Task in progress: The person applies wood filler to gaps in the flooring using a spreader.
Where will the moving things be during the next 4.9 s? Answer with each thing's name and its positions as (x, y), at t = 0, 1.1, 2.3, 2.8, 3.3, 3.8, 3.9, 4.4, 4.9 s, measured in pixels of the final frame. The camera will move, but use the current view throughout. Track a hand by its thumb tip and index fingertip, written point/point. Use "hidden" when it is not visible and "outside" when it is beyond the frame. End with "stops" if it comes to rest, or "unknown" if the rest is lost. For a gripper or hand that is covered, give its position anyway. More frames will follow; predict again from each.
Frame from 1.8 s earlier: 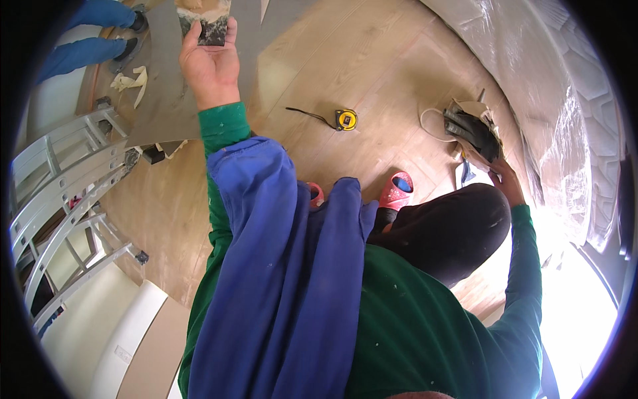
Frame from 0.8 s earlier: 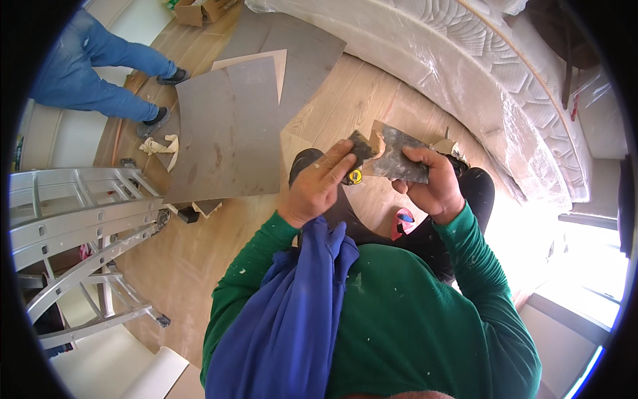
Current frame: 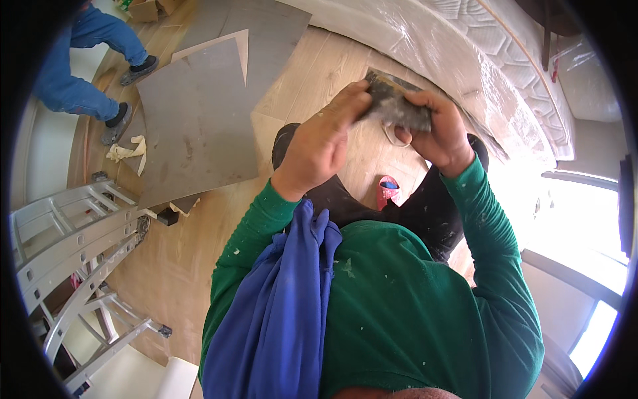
wide metal spreader loaded with tan filler: (373, 98) (356, 51) (290, 23) (292, 37) (236, 101) (260, 147) (259, 148) (272, 140) (275, 139)
dark metal applicator spreader: (401, 103) (411, 35) (317, 1) (329, 14) (336, 42) (332, 47) (331, 42) (324, 49) (317, 57)
left hand: (341, 119)/(356, 85) (333, 77)/(347, 50) (278, 24)/(288, 16) (283, 35)/(288, 33) (224, 103)/(218, 100) (249, 152)/(247, 147) (249, 153)/(247, 149) (263, 145)/(259, 141) (264, 142)/(264, 137)
right hand: (412, 92)/(391, 97) (430, 29)/(407, 32) (326, 3)/outside (350, 14)/(325, 13) (346, 43)/(335, 41) (339, 47)/(332, 46) (337, 46)/(331, 46) (333, 49)/(323, 46) (328, 56)/(317, 55)

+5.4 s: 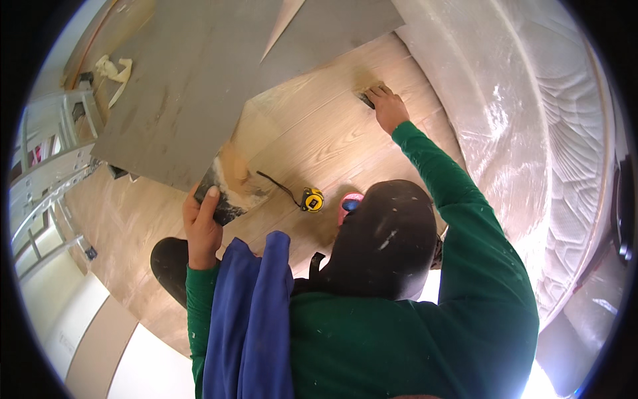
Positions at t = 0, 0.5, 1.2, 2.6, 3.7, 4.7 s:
wide metal spreader loaded with tan filler: (229, 186) (224, 193) (222, 195) hidden (153, 125) (158, 155)
dark metal applicator spreader: (370, 96) (407, 58) (407, 58) (383, 71) (362, 80) (346, 109)
left hand: (213, 188)/(219, 173) (209, 196)/(217, 184) (206, 200)/(212, 183) (267, 121)/(272, 92) (142, 153)/(137, 133) (150, 171)/(142, 152)
right hand: (379, 99)/(369, 87) (404, 64)/(406, 65) (402, 65)/(406, 64) (399, 81)/(377, 67) (378, 81)/(359, 74) (355, 107)/(343, 98)

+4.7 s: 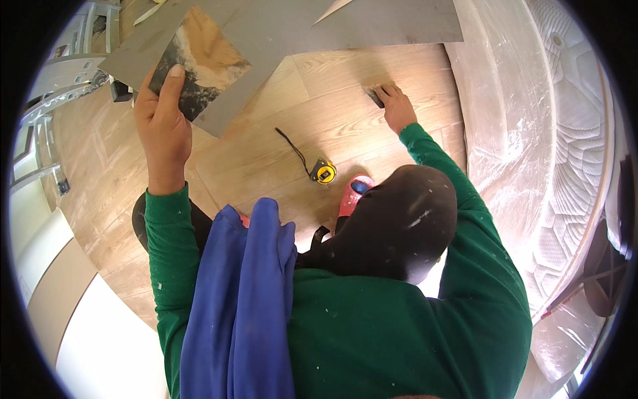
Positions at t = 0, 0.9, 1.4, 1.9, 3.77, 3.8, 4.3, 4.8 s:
wide metal spreader loaded with tan filler: (199, 64) (203, 70) (196, 84) (200, 83) (305, 3) (300, 2) (212, 74) (227, 120)
dark metal applicator spreader: (377, 95) (333, 110) (394, 77) (405, 67) outside outside (316, 176) (273, 92)
yellow and black tape measure: (324, 172) (324, 172) (324, 172) (324, 172) (324, 172) (324, 172) (322, 191) (317, 218)
left hand: (183, 79)/(181, 55) (185, 75)/(185, 60) (177, 86)/(186, 76) (181, 85)/(189, 72) outside outside (171, 74)/(184, 51) (226, 147)/(211, 111)
right hand: (386, 96)/(376, 84) (342, 116)/(334, 102) (395, 83)/(393, 77) (403, 74)/(402, 67) outside outside (320, 175)/(315, 173) (288, 76)/(269, 87)

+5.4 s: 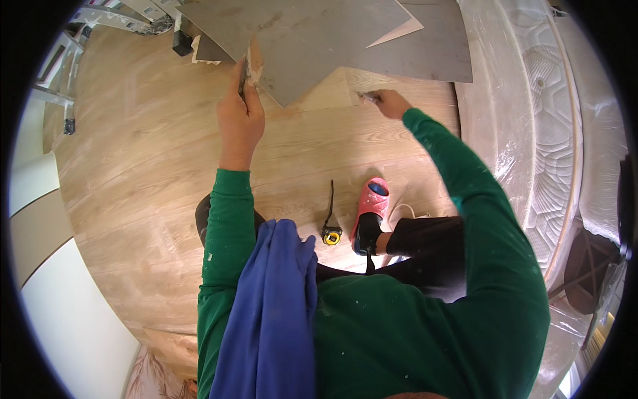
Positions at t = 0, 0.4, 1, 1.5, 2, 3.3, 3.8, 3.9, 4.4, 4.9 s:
wide metal spreader loaded with tan filler: (251, 65) (244, 68) (225, 72) (220, 74) (223, 72) (241, 67) (218, 78) (227, 75) (211, 85) (230, 80)
dark metal applicator spreader: (367, 97) (354, 107) (332, 110) (312, 122) (298, 116) (370, 101) (291, 119) (356, 102) (361, 115) (350, 112)
left hand: (248, 84)/(242, 61) (244, 88)/(235, 68) (228, 94)/(220, 70) (220, 91)/(210, 68) (223, 93)/(216, 68) (238, 88)/(231, 67) (218, 87)/(209, 74) (227, 83)/(220, 69) (211, 95)/(207, 78) (226, 88)/(225, 74)
right hand: (373, 99)/(369, 96) (360, 113)/(353, 106) (348, 117)/(338, 108) (323, 124)/(318, 114) (312, 126)/(305, 113) (375, 112)/(373, 102) (298, 128)/(297, 120) (356, 110)/(350, 98) (369, 122)/(364, 111) (353, 119)/(349, 113)

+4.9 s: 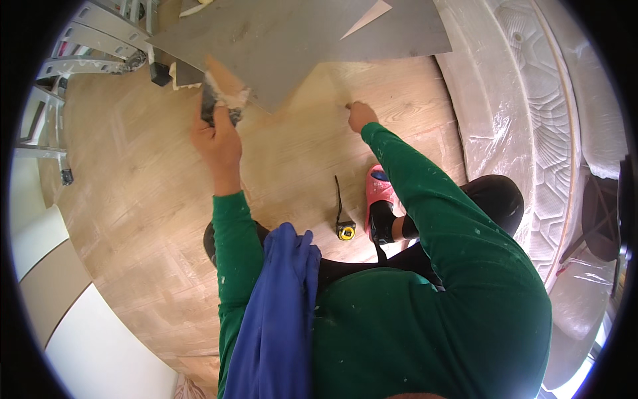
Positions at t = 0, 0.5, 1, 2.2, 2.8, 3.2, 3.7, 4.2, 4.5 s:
wide metal spreader loaded with tan filler: (224, 92) (303, 87) (282, 82) (282, 86) (234, 91) (189, 101) (192, 83) (179, 109) (177, 162)
dark metal applicator spreader: (349, 105) (349, 65) (352, 71) (416, 52) (415, 52) (427, 57) (440, 57) (434, 70) (438, 110)
stack of gray sheets: (304, 38) (304, 38) (304, 38) (304, 38) (304, 38) (331, 6) (320, 17) (300, 43) (284, 90)
left hand: (222, 101)/(218, 88) (288, 84)/(297, 82) (275, 120)/(262, 76) (263, 93)/(274, 80) (222, 95)/(225, 93) (179, 108)/(181, 101) (181, 83)/(185, 79) (170, 110)/(174, 108) (168, 164)/(172, 158)
right hand: (353, 111)/(348, 106) (363, 86)/(345, 55) (371, 58)/(352, 61) (422, 61)/(415, 56) (417, 49)/(415, 49) (429, 55)/(427, 55) (439, 54)/(436, 56) (434, 70)/(433, 71) (437, 107)/(436, 113)

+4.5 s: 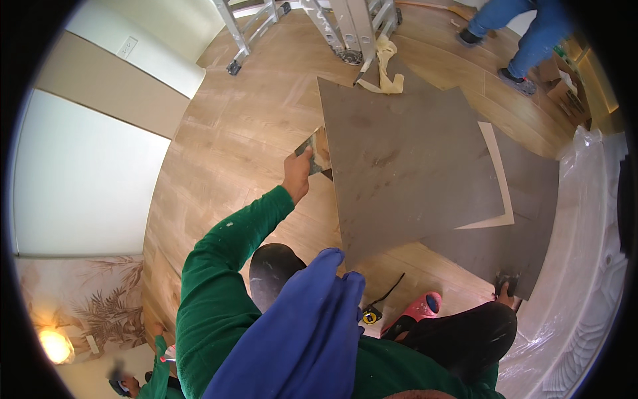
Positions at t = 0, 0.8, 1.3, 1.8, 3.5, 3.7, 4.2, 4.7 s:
wide metal spreader loaded with tan filler: (315, 152) (316, 154) (345, 147) (352, 123) (130, 209) (141, 224) (238, 155) (430, 180)
dark metal applicator spreader: (506, 284) (506, 284) (503, 284) (500, 283) (311, 154) (317, 167) (398, 97) (454, 157)
stack of gray sheets: (429, 180) (417, 193) (419, 203) (436, 179) (234, 163) (256, 178) (273, 165) (273, 165)
left hand: (309, 147)/(314, 146) (309, 150)/(317, 154) (338, 146)/(339, 149) (345, 124)/(344, 123) (134, 215)/(128, 209) (148, 231)/(140, 226) (222, 161)/(237, 133) (423, 170)/(427, 158)
right hand: (508, 281)/(503, 286) (512, 281)/(507, 292) (503, 288)/(497, 298) (501, 279)/(497, 288) (307, 162)/(313, 166) (315, 170)/(320, 175) (418, 106)/(403, 93) (496, 163)/(477, 157)

